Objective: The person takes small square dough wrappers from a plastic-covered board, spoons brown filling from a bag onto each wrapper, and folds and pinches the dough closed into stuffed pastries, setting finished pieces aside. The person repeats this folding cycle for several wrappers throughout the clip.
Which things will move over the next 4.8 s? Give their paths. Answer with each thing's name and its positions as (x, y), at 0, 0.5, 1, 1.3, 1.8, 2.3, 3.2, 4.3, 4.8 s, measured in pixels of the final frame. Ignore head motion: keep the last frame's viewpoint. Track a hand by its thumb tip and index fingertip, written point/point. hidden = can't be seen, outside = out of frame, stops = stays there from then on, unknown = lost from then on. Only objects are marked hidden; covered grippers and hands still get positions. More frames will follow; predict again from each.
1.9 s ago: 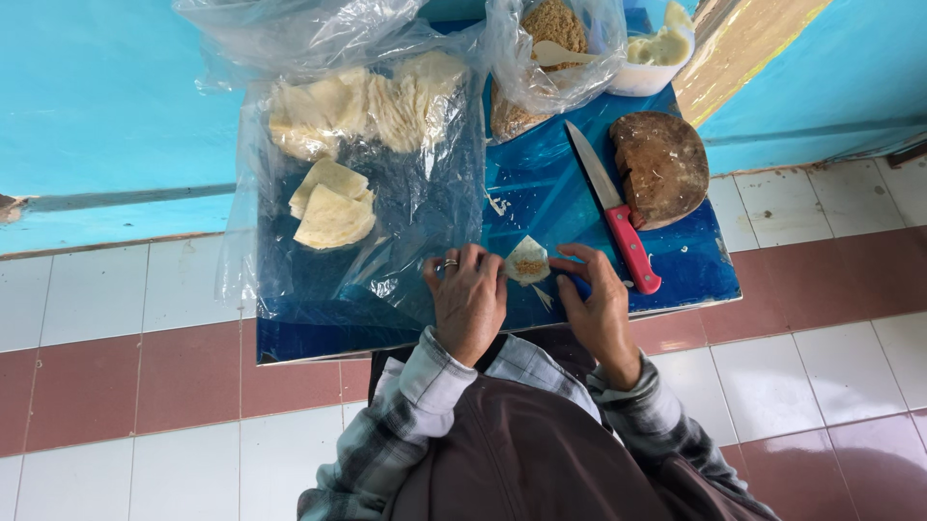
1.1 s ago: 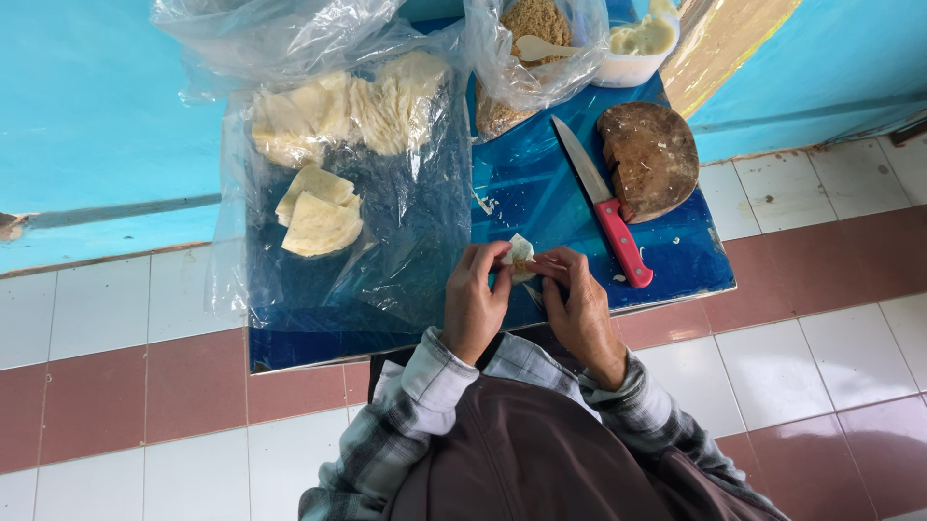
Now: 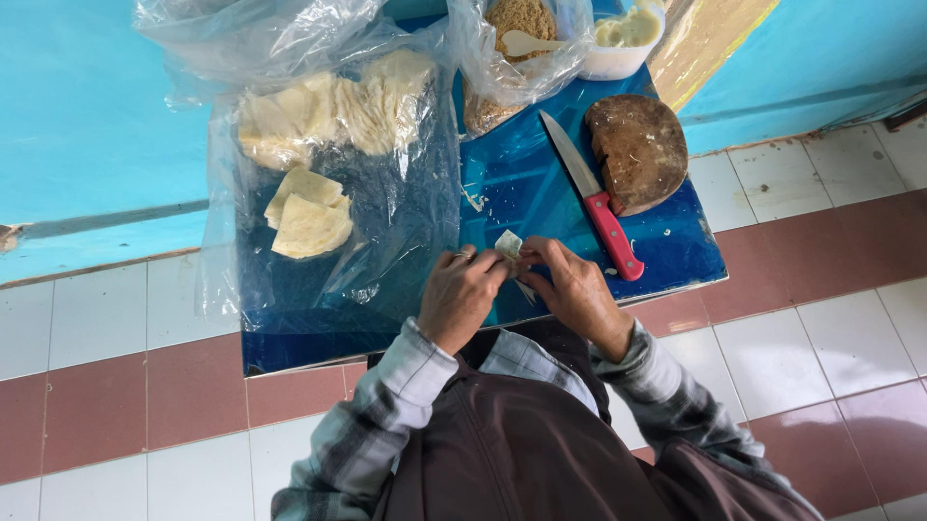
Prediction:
small dough wrapper: (508, 249) (508, 237) (516, 246) (511, 244) (511, 239) (512, 240) (515, 240) (513, 223) (512, 248)
left hand: (502, 276)/(509, 267) (507, 252)/(503, 249) (508, 253)/(506, 251) (507, 250)/(505, 248) (504, 245)/(507, 245) (504, 256)/(504, 255) (508, 242)/(509, 241) (505, 228)/(503, 224) (497, 247)/(491, 239)
right hand: (524, 278)/(527, 246) (517, 257)/(514, 223) (519, 261)/(525, 230) (522, 258)/(519, 236) (515, 257)/(516, 231) (519, 250)/(521, 227) (514, 254)/(523, 230) (521, 233)/(522, 205) (526, 249)/(542, 218)

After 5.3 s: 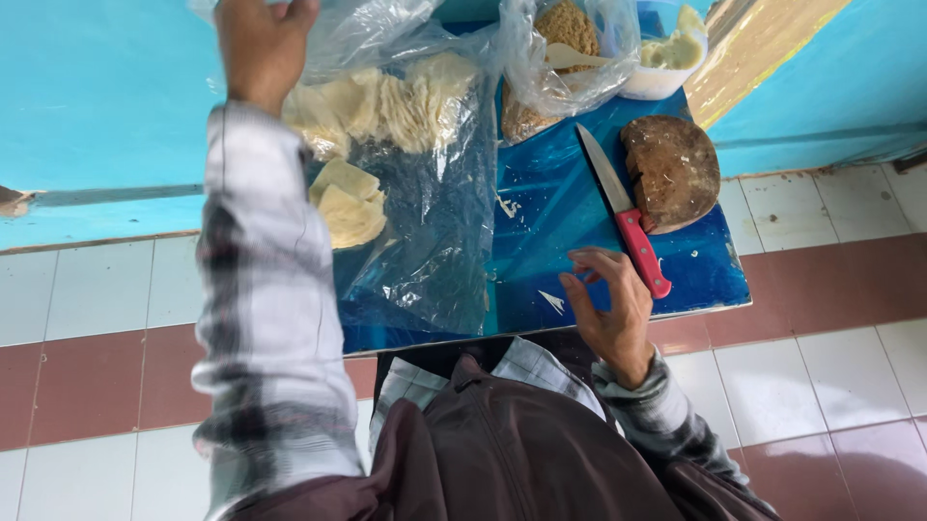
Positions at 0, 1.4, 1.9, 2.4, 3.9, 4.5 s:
small dough wrapper: hidden (432, 250) (445, 266) (456, 271) (532, 260) (543, 259)
left hand: (299, 20)/outside (427, 234)/(432, 193) (438, 277)/(433, 175) (445, 282)/(464, 189) (529, 307)/(526, 272) (529, 309)/(526, 273)
right hand: (565, 273)/(583, 254) (450, 265)/(447, 240) (453, 284)/(458, 249) (476, 260)/(482, 230) (549, 270)/(528, 242) (542, 290)/(541, 240)

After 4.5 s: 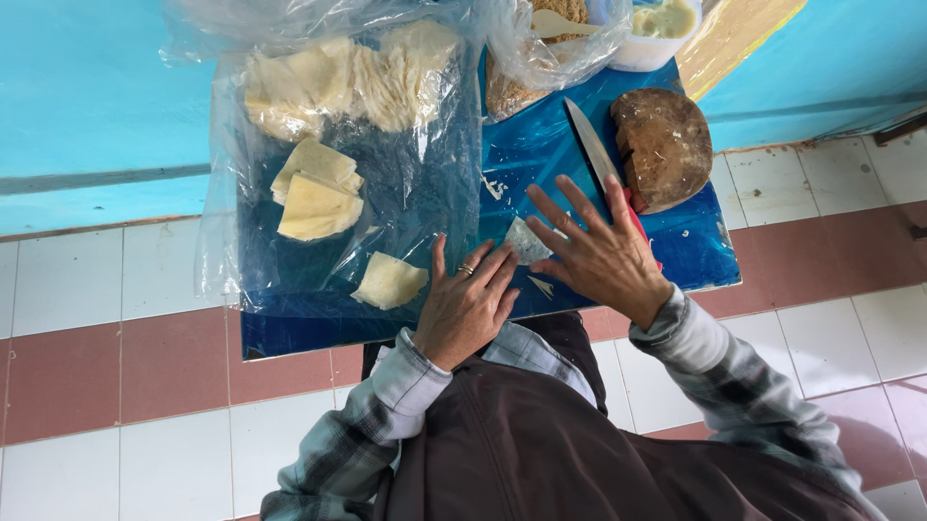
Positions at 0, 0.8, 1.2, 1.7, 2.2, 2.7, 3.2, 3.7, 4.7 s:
cream plastic spoon: (558, 25) (558, 25) (558, 25) (557, 39) (560, 40) (560, 35) (552, 10) (587, 2) (593, 5)
left hand: (517, 293)/(513, 256) (516, 292)/(512, 258) (515, 294)/(513, 258) (507, 286)/(504, 263) (500, 280)/(494, 260) stops
right hand: (530, 273)/(528, 221) (619, 186)/(615, 164) (606, 7)/outside (574, 39)/(597, 18) (579, 42)/(595, 22) (588, 58)/(578, 44) (576, 44)/(584, 32) (626, 1)/(617, 1) (631, 13)/(619, 15)

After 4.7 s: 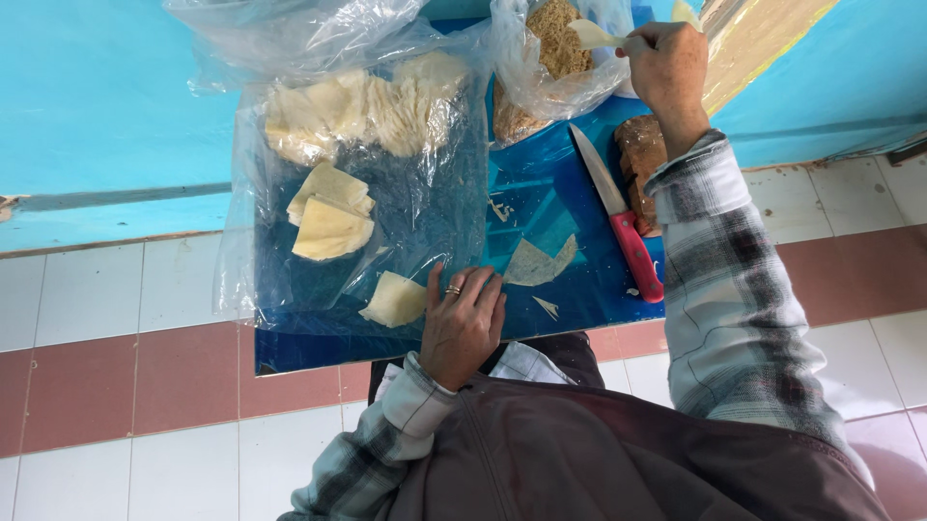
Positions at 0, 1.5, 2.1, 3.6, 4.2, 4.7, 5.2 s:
cream plastic spoon: (597, 36) (585, 49) (575, 126) (588, 110) (560, 65) stops
left hand: (502, 299)/(498, 279) (500, 298)/(496, 279) (499, 298)/(495, 279) (503, 280)/(496, 279) (509, 277)/(504, 278) (513, 277)/(508, 274) (512, 277)/(509, 261)
right hand: (636, 41)/(624, 43) (625, 50)/(615, 54) (636, 134)/(619, 141) (634, 153)/(624, 129) (567, 245)/(575, 242) (561, 252)/(572, 240) (551, 258)/(556, 243)

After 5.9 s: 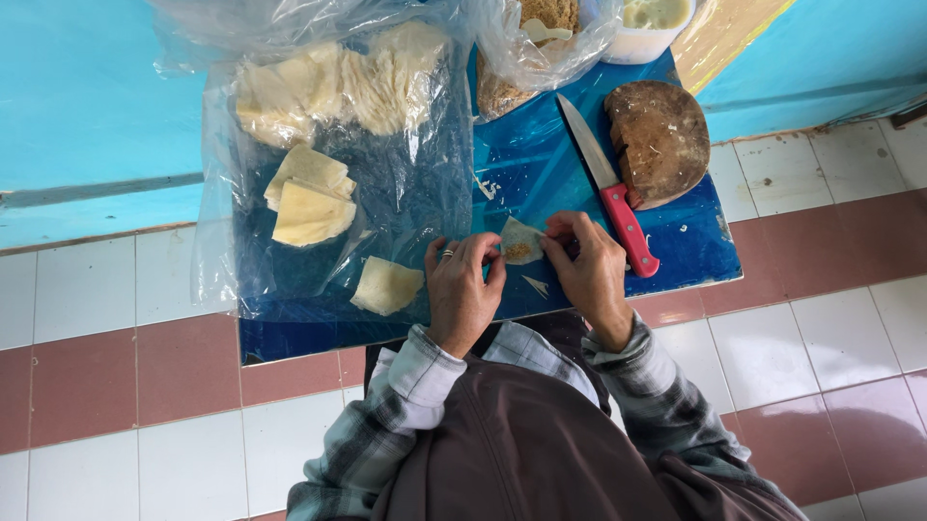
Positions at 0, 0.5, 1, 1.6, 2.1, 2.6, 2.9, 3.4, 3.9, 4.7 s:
small dough wrapper: (520, 243) (515, 241) (516, 238) (515, 236) (510, 233) (517, 235) (516, 234) (511, 232) stops
left hand: (500, 257)/(496, 239) (497, 258)/(492, 238) (508, 258)/(507, 238) (506, 251)/(505, 237) (509, 250)/(504, 249) (509, 245)/(504, 244) (511, 246)/(505, 244) (507, 239)/(501, 239) stops
right hand: (541, 239)/(551, 220) (532, 262)/(523, 243) (532, 274)/(518, 254) (527, 271)/(523, 248) (515, 246)/(521, 236) (536, 252)/(538, 242) (531, 252)/(532, 241) (517, 241)/(525, 232) (522, 248)/(523, 238) (517, 241)/(518, 228)

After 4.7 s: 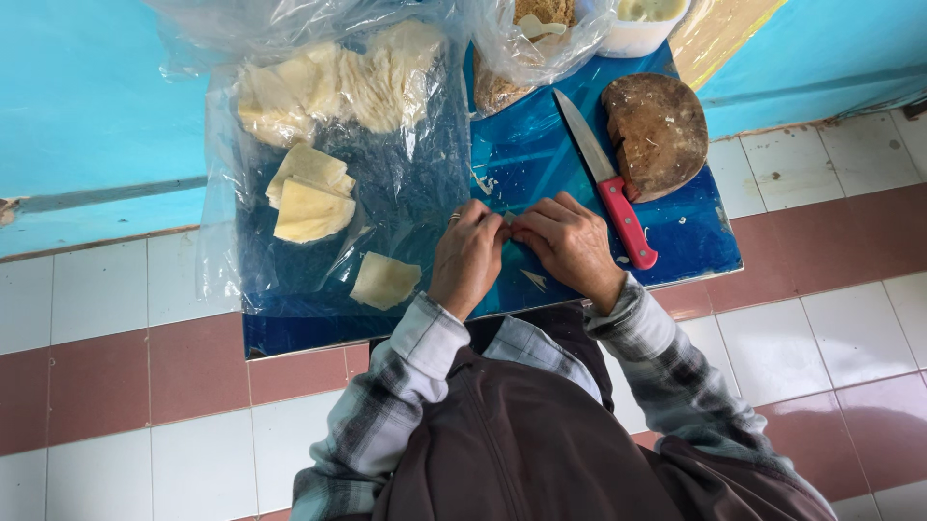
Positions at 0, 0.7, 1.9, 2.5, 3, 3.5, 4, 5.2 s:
small dough wrapper: (384, 281) (384, 281) (384, 281) (382, 269) (433, 258) (454, 257) (472, 259) (512, 236)
left hand: (504, 236)/(501, 228) (498, 227)/(504, 219) (381, 284)/(372, 260) (380, 271)/(370, 267) (415, 253)/(422, 247) (446, 267)/(440, 252) (448, 265)/(442, 259) (489, 263)/(491, 248)
right hand: (517, 236)/(518, 224) (526, 228)/(519, 214) (435, 59)/(429, 42) (408, 302)/(408, 251) (442, 286)/(445, 258) (476, 272)/(471, 261) (502, 260)/(493, 257) (546, 219)/(533, 205)

